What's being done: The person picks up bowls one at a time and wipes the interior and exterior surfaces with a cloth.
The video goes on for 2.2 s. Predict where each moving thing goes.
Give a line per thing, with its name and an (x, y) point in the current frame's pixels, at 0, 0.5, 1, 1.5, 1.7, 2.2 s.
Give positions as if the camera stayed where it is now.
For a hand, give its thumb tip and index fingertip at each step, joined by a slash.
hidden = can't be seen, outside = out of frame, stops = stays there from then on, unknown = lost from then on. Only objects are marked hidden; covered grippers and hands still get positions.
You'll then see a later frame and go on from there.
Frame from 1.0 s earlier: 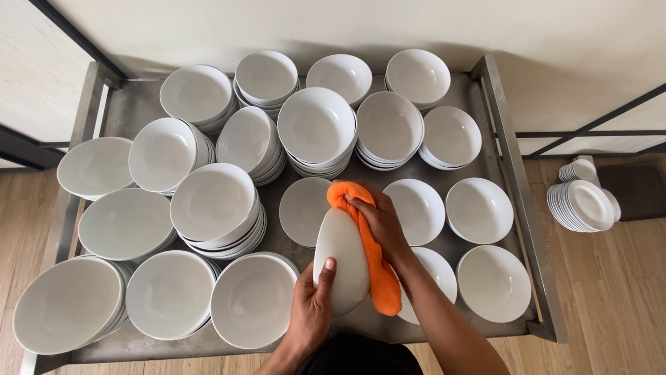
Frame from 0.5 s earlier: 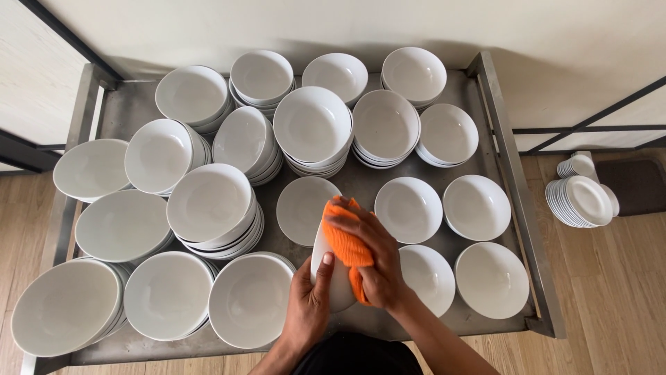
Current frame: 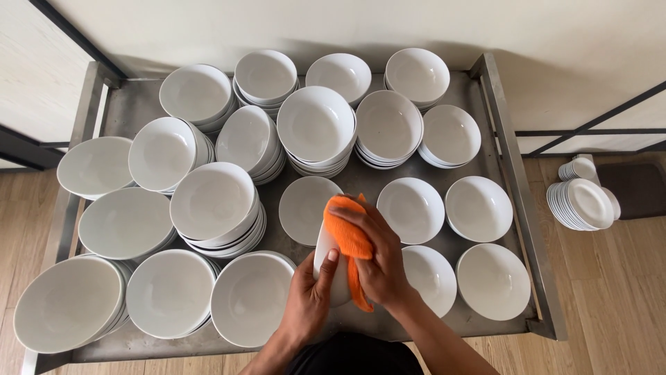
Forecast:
white ceramic bowl: (333, 262) (343, 262) (341, 258) (356, 259) (350, 249) (336, 249)
orange cloth: (350, 237) (377, 236) (400, 279) (416, 275) (400, 284) (391, 248)
left hand: (335, 253)/(335, 276) (329, 261)/(340, 280) (301, 254)/(311, 276) (297, 230)/(327, 219) (294, 226)/(348, 218) (284, 231)/(325, 219)
right hand: (356, 235)/(334, 211) (352, 197)/(345, 193) (384, 227)/(381, 228) (427, 258)/(408, 248) (404, 283)/(398, 279) (404, 220)/(405, 214)

